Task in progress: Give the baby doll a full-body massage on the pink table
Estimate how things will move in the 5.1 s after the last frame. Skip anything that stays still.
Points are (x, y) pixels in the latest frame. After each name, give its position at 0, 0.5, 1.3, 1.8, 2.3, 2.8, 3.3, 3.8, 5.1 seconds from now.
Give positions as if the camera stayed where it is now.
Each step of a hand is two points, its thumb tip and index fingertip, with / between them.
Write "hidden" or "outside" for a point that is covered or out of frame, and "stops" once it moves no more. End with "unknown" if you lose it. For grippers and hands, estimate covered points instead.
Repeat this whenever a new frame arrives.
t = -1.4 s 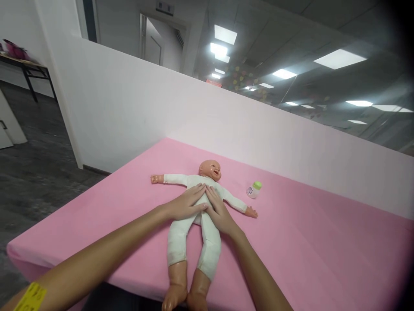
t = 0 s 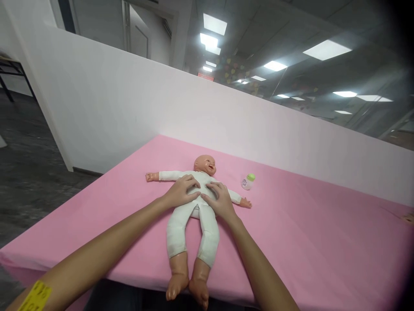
left hand: (200, 193)/(201, 188) (200, 191)/(203, 186) (199, 190)/(203, 188) (200, 195)/(205, 184) (204, 199)/(205, 180) (200, 190)/(203, 188) (199, 189)/(205, 186) (201, 194)/(205, 182) (202, 193)/(205, 181)
right hand: (202, 195)/(205, 186) (205, 191)/(205, 185) (207, 191)/(205, 185) (204, 195)/(206, 182) (205, 194)/(208, 179) (212, 191)/(209, 184) (206, 190)/(206, 186) (203, 195)/(207, 180) (204, 194)/(208, 178)

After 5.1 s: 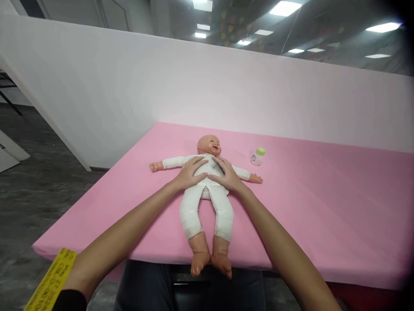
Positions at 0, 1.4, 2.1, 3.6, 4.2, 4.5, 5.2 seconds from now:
left hand: (207, 174)/(209, 162) (208, 176)/(210, 163) (207, 174)/(209, 165) (208, 176)/(210, 163) (210, 177)/(211, 162) (203, 169)/(208, 168) (204, 172)/(207, 170)
right hand: (209, 175)/(211, 158) (209, 175)/(209, 162) (209, 176)/(210, 162) (209, 176)/(210, 162) (209, 177)/(209, 160) (210, 171)/(209, 167) (210, 173)/(208, 169)

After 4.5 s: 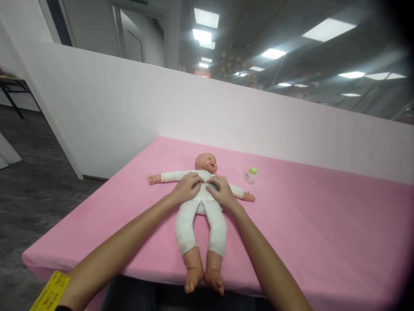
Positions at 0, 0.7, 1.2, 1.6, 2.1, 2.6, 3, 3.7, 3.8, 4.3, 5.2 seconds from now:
left hand: (201, 185)/(206, 184) (202, 187)/(204, 186) (204, 188)/(206, 185) stops

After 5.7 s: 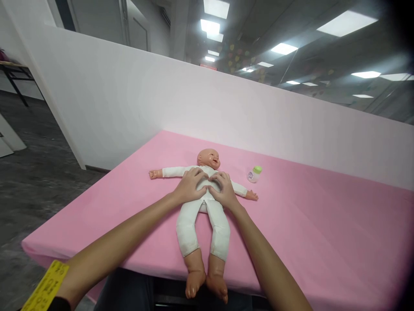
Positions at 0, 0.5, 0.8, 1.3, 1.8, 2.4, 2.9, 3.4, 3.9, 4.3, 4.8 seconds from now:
left hand: (206, 187)/(208, 179) (206, 187)/(207, 182) (206, 186)/(210, 177) (205, 184)/(209, 178) (206, 185)/(209, 181) (205, 185)/(209, 180) (205, 185)/(208, 182) (204, 186)/(208, 179) (180, 170)/(179, 163) (170, 176)/(166, 174) (172, 162)/(167, 155)
right hand: (210, 186)/(209, 181) (210, 185)/(209, 183) (210, 185)/(210, 176) (209, 186)/(209, 177) (209, 186)/(209, 180) (209, 185)/(209, 179) (210, 185)/(208, 182) (208, 186)/(208, 179) (228, 183)/(226, 178) (244, 193)/(244, 189) (250, 190)/(248, 184)

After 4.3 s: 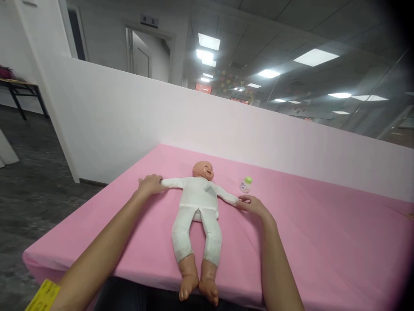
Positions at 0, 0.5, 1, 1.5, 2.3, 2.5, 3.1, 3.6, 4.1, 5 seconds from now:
left hand: (168, 188)/(164, 185) (171, 174)/(166, 168) (177, 175)/(172, 174) (177, 177)/(171, 173) (198, 185)/(201, 177) (199, 187)/(203, 180) (182, 173)/(181, 169) (176, 177)/(172, 175) (192, 186)/(195, 176) (175, 173)/(173, 173)
right hand: (237, 203)/(238, 199) (242, 200)/(241, 195) (235, 211)/(235, 206) (243, 190)/(245, 187) (207, 197)/(205, 190) (206, 198)/(203, 191) (229, 183)/(230, 178) (231, 187)/(236, 181) (210, 197)/(207, 186) (241, 183)/(239, 180)

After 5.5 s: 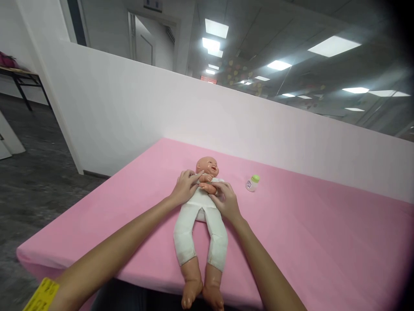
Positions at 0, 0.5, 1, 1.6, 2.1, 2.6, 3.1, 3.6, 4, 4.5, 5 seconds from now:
left hand: (198, 182)/(203, 171) (193, 179)/(195, 170) (177, 170)/(173, 170) (198, 178)/(197, 171) (195, 182)/(198, 173) (182, 170)/(179, 171) (193, 179)/(197, 169) (192, 179)/(197, 170) (183, 171)/(179, 170) (188, 173)/(188, 170) (194, 181)/(201, 173)
right hand: (212, 194)/(211, 185) (221, 187)/(224, 179) (239, 186)/(246, 182) (218, 194)/(217, 184) (217, 193)/(217, 183) (240, 183)/(238, 183) (222, 190)/(221, 180) (221, 190)/(220, 179) (241, 184)/(244, 179) (228, 186)/(230, 179) (218, 193)/(213, 181)

